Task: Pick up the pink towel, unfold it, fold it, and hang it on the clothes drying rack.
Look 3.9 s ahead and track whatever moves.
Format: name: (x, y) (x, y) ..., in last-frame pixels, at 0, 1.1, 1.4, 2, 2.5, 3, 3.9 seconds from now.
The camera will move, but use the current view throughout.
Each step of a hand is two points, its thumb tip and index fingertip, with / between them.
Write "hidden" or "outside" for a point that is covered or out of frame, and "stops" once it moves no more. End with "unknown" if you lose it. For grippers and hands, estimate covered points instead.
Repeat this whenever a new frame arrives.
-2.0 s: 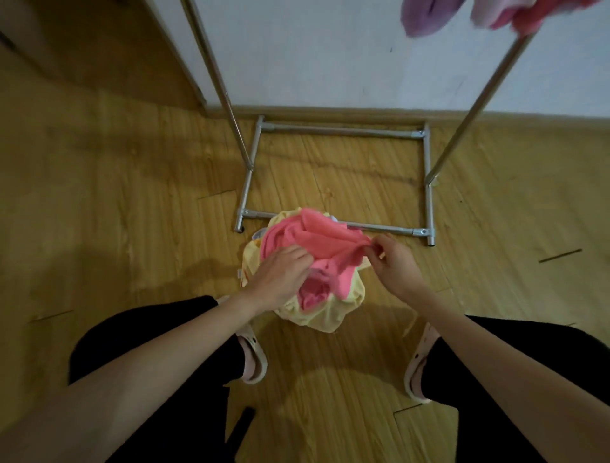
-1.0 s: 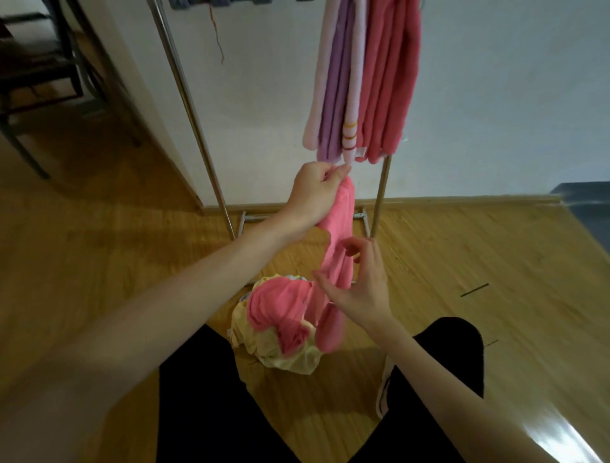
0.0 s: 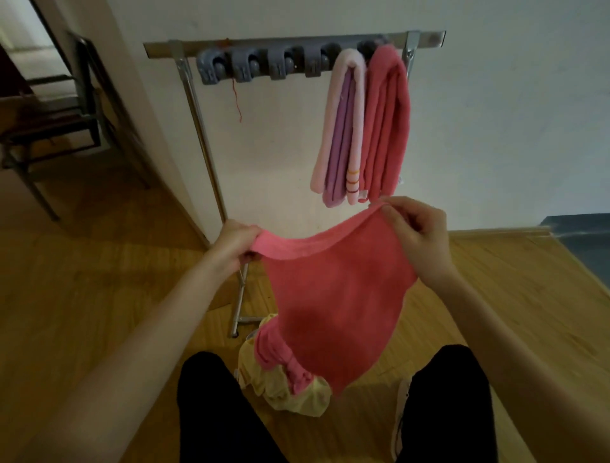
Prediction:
pink towel: (335, 291) (330, 295) (318, 289) (285, 296) (283, 302) (286, 296) (294, 275)
left hand: (260, 235)/(263, 236) (322, 241)/(314, 256) (280, 213)/(276, 233) (245, 206)/(266, 218) (266, 206)/(277, 214) (254, 188)/(265, 195) (237, 180)/(232, 195)
right hand: (385, 208)/(374, 203) (327, 202)/(315, 194) (334, 223)/(327, 220) (325, 265)/(318, 264) (284, 274)/(297, 253) (319, 247)/(318, 245) (348, 212)/(348, 205)

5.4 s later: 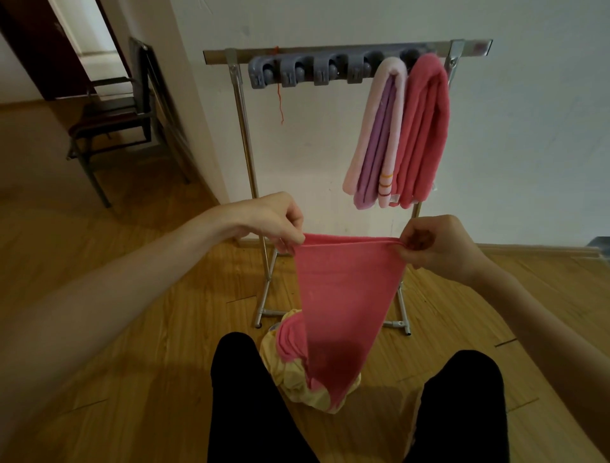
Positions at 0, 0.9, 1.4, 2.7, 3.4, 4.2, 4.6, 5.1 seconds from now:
pink towel: (343, 305) (355, 320) (347, 310) (341, 292) (358, 272) (339, 277) (339, 283) (354, 262)
left hand: (301, 243)/(297, 239) (334, 281)/(356, 287) (355, 245)/(345, 246) (343, 212)/(340, 197) (346, 304)/(343, 296) (366, 262)/(365, 265) (371, 265)/(371, 270) (346, 248)/(324, 250)
right hand: (395, 251)/(402, 252) (379, 239)/(372, 235) (369, 226)/(375, 235) (365, 210)/(357, 199) (385, 200)/(382, 188) (399, 305)/(399, 288) (372, 280)/(348, 264) (395, 248)/(400, 249)

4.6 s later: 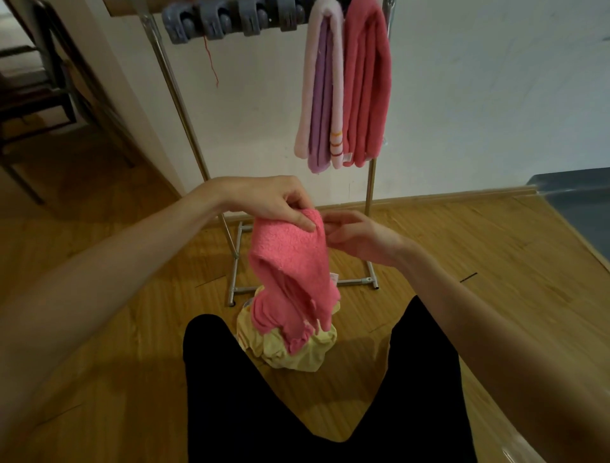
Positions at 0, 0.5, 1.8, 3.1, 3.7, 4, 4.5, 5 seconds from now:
pink towel: (291, 250) (278, 215) outside (257, 59) (256, 102) (259, 112) (274, 98) (274, 98)
left hand: (320, 227)/(322, 232) (292, 213)/(270, 218) outside (290, 90)/(272, 67) (258, 128)/(254, 126) (266, 134)/(263, 132) (277, 197)/(280, 191) (280, 301)/(281, 300)
right hand: (324, 242)/(300, 230) (343, 207)/(349, 207) outside (304, 78)/(310, 47) (297, 109)/(303, 96) (300, 115)/(304, 99) (313, 177)/(311, 169) (314, 292)/(308, 285)

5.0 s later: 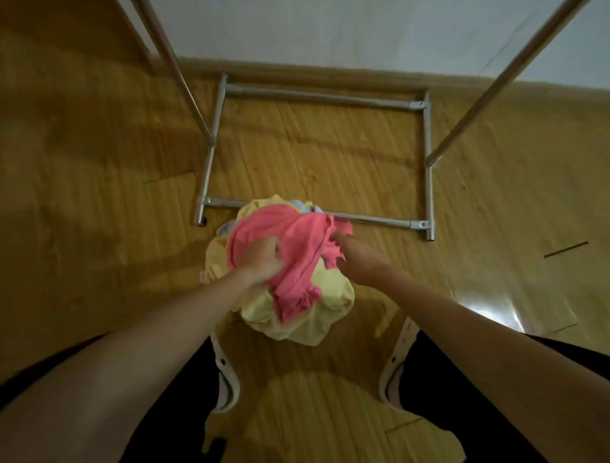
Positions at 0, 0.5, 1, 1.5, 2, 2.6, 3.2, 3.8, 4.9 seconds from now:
pink towel: (291, 250) (284, 249) (296, 261) (428, 428) hidden hidden hidden hidden hidden
left hand: (276, 260)/(279, 256) (285, 293)/(285, 294) (297, 263)/(292, 261) (417, 280)/(388, 253) unknown
right hand: (340, 257)/(331, 238) (313, 297)/(308, 278) (321, 307)/(315, 268) (415, 402)/(410, 316) unknown

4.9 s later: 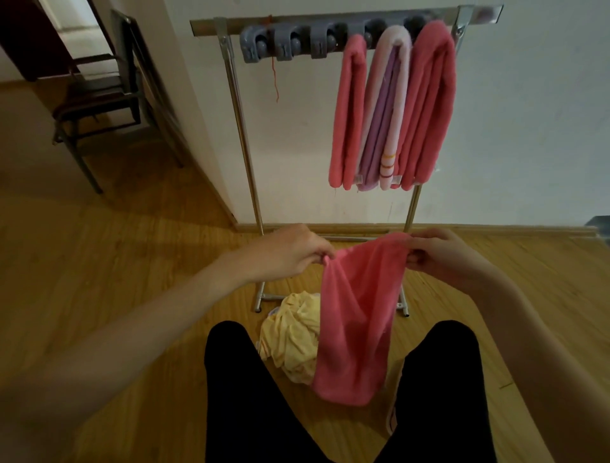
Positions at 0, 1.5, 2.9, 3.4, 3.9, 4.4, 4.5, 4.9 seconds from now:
pink towel: (356, 315) (358, 296) (365, 274) (354, 279) (364, 282) (347, 289) (344, 292) (341, 286)
left hand: (327, 257)/(341, 255) (383, 216)/(372, 213) (337, 213)/(336, 204) (336, 237)/(354, 235) (366, 254)/(358, 242) (371, 200)/(362, 195) (370, 198)/(360, 192) (370, 187)/(358, 181)
right hand: (396, 243)/(388, 248) (380, 221)/(374, 205) (433, 189)/(430, 176) (408, 190)/(399, 171) (391, 192)/(381, 176) (375, 191)/(372, 181) (372, 195)/(369, 185) (371, 200)/(367, 181)

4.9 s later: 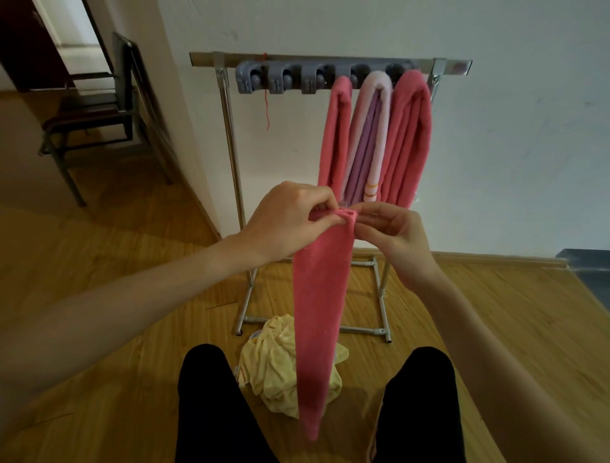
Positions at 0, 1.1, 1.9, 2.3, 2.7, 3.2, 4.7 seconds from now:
pink towel: (319, 310) (336, 275) (299, 281) (307, 280) (338, 256) (347, 214) (324, 141)
left hand: (349, 216)/(338, 210) (320, 312)/(317, 312) (333, 261)/(331, 267) (340, 260)/(336, 267) (326, 243)/(305, 251) (308, 192)/(323, 198) (323, 94)/(342, 68)
right hand: (350, 228)/(347, 210) (369, 184)/(375, 169) (350, 281)/(343, 274) (333, 274)/(328, 270) (383, 239)/(386, 239) (397, 203)/(369, 210) (356, 125)/(349, 114)

